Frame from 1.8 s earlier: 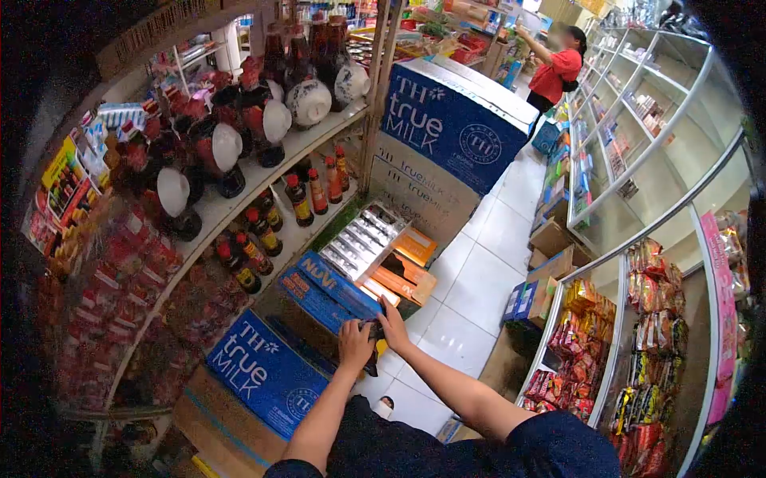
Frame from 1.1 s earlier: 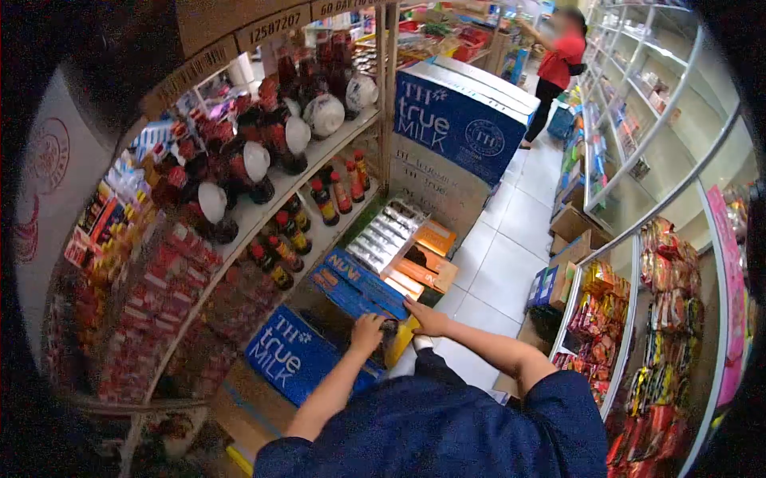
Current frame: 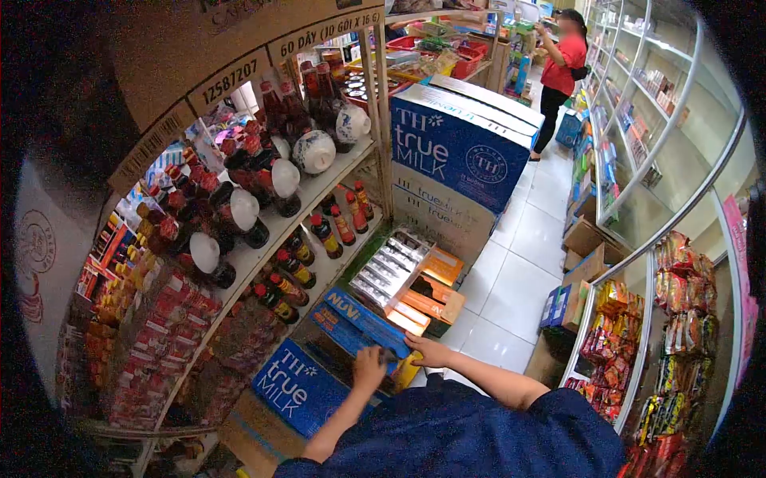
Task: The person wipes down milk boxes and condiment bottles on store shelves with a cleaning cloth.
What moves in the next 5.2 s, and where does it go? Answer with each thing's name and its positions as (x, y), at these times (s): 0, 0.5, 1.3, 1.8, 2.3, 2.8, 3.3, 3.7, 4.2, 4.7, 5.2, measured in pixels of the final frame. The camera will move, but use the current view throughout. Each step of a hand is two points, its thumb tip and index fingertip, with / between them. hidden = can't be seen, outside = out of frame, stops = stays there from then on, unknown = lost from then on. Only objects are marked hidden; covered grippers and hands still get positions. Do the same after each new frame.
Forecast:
dark gray cleaning cloth: (385, 357) (385, 339) (361, 321) (377, 336) (333, 308) (402, 353) (353, 394) (329, 426) (318, 396) (316, 420) (297, 419)
left hand: (381, 362)/(376, 347) (370, 334)/(374, 329) (369, 343)/(364, 336) (387, 362)/(358, 351) (398, 366)/(365, 363) (390, 375)/(372, 368) (311, 435)/(304, 427) (312, 439)/(293, 425) (319, 450)/(292, 424) unknown
right hand: (412, 365)/(404, 337) (397, 343)/(394, 326) (356, 305)/(343, 301) (378, 331)/(368, 316) (344, 304)/(334, 294) (401, 343)/(394, 338) (354, 394)/(354, 382) (332, 432)/(335, 417) (313, 399)/(324, 385) (315, 421)/(313, 414) (301, 418)/(299, 409)

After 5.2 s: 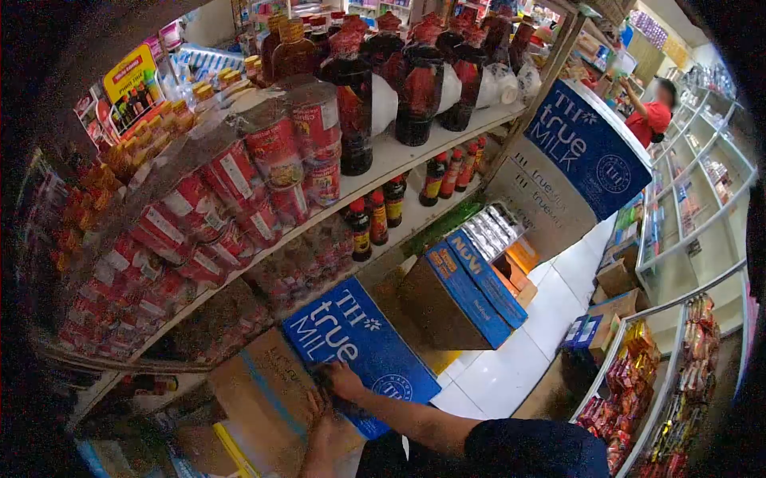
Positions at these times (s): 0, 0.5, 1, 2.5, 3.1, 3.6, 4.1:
dark gray cleaning cloth: (327, 380) (364, 332) (355, 364) (347, 331) (380, 342) (395, 387) (379, 412)
right hand: (333, 381)/(333, 369) (360, 338)/(362, 322) (353, 362)/(352, 344) (348, 330)/(350, 304) (375, 344)/(384, 318) (392, 391)/(387, 373) (382, 417)/(377, 397)

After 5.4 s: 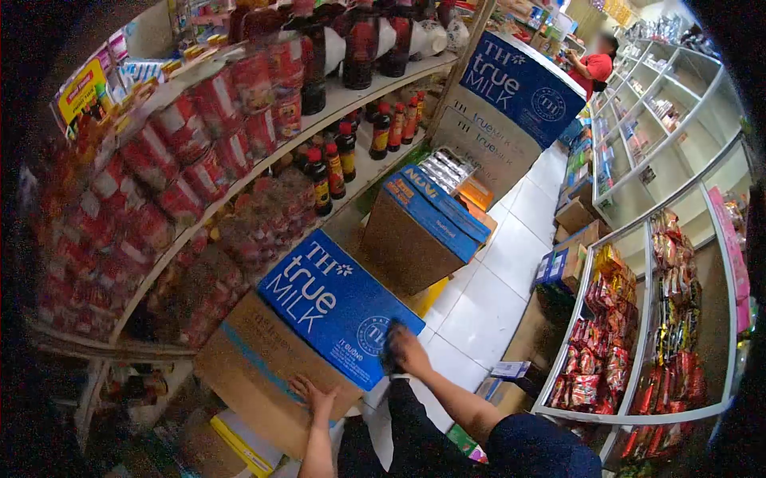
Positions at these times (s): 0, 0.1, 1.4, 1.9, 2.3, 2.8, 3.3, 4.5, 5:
dark gray cleaning cloth: (391, 347) (392, 338) (339, 390) (251, 327) (344, 381) (248, 318) (243, 333) (223, 389) outside
left hand: (337, 389)/(296, 376) (324, 396)/(296, 380) (338, 409)/(331, 391) (272, 339)/(258, 332) (347, 396)/(340, 382) (266, 336)/(255, 322) (262, 348)/(256, 336) (243, 398)/(228, 393) outside/(309, 475)
right hand: (396, 355)/(391, 336) (395, 333)/(401, 313) (363, 389)/(369, 383) (357, 390)/(366, 387) (363, 392)/(364, 389) (364, 388)/(368, 381) (364, 388)/(368, 378) (351, 398)/(349, 388) (356, 409)/(363, 386)

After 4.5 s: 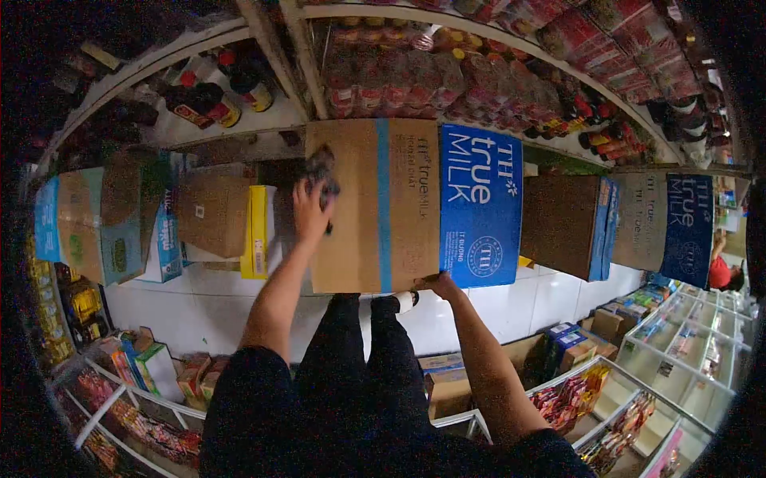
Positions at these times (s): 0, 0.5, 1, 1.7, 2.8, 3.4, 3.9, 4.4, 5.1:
dark gray cleaning cloth: (321, 173) (294, 329) (334, 305) (539, 328) (736, 150) (664, 13) (694, 50) (653, 1) (696, 64)
left hand: (331, 199)/(323, 181) (303, 323)/(300, 314) (344, 284)/(335, 278) (548, 310)/(552, 292) unknown
right hand: (415, 283)/(419, 272) (414, 296)/(436, 282) (436, 325)/(442, 309) (546, 325)/(563, 301) (736, 152)/(738, 146) (659, 19)/(663, 6) unknown

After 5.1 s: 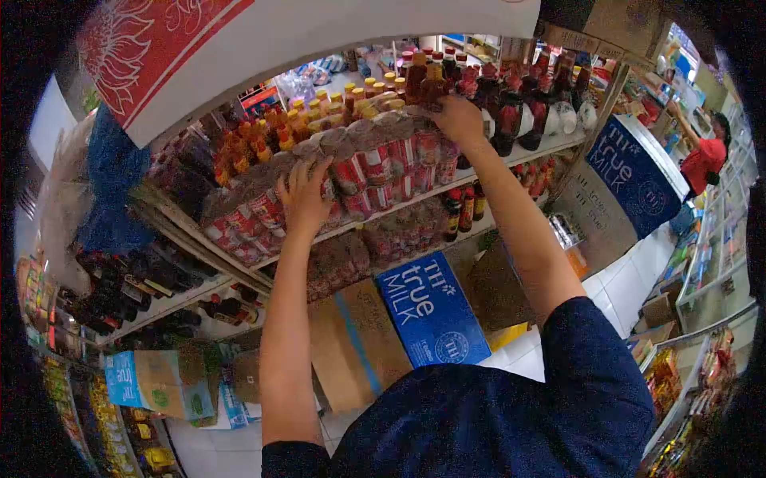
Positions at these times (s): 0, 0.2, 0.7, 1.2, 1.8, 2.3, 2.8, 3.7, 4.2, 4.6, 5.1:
dark gray cleaning cloth: (436, 110) (394, 125) (364, 130) (370, 134) (419, 126) (450, 323) (471, 332) (480, 331) (413, 346) (440, 343) (471, 336)
left hand: (325, 196)/(327, 158) (325, 197)/(328, 158) (322, 194)/(326, 159) (325, 190)/(327, 157) (339, 175)/(326, 155) (339, 174)/(326, 156) (383, 317)/(377, 300) (399, 372)/(402, 360) (397, 373)/(399, 361) (398, 371)/(399, 356) (398, 369)/(400, 352)
right hand: (422, 120)/(433, 111) (395, 139)/(407, 121) (375, 182)/(362, 156) (388, 178)/(378, 157) (429, 162)/(420, 142) (455, 331)/(450, 326) (469, 334)/(471, 317) (483, 324)/(486, 321) (419, 355)/(416, 342) (433, 355)/(437, 345) (472, 330)/(481, 324)

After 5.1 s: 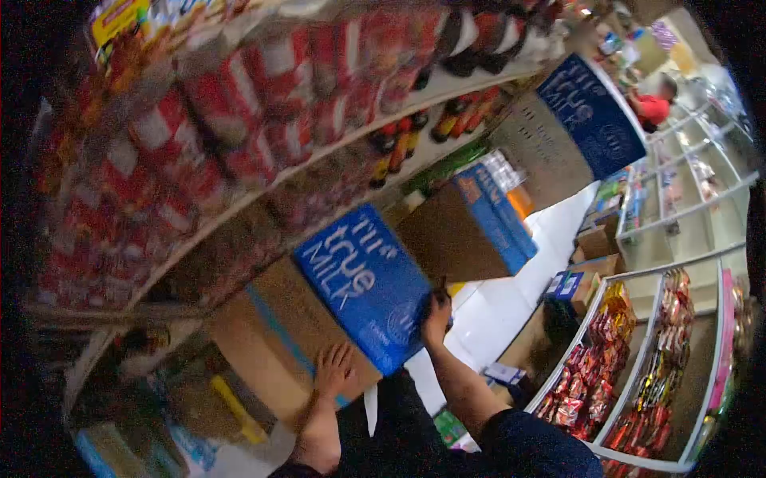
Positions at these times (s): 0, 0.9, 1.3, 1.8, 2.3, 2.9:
dark gray cleaning cloth: (432, 308) (321, 285) (378, 229) (355, 225) (318, 239) (322, 294)
right hand: (432, 301)/(440, 291) (330, 313)/(323, 298) (372, 242)/(372, 234) (351, 231)/(351, 221) (325, 254)/(318, 244) (337, 304)/(329, 296)

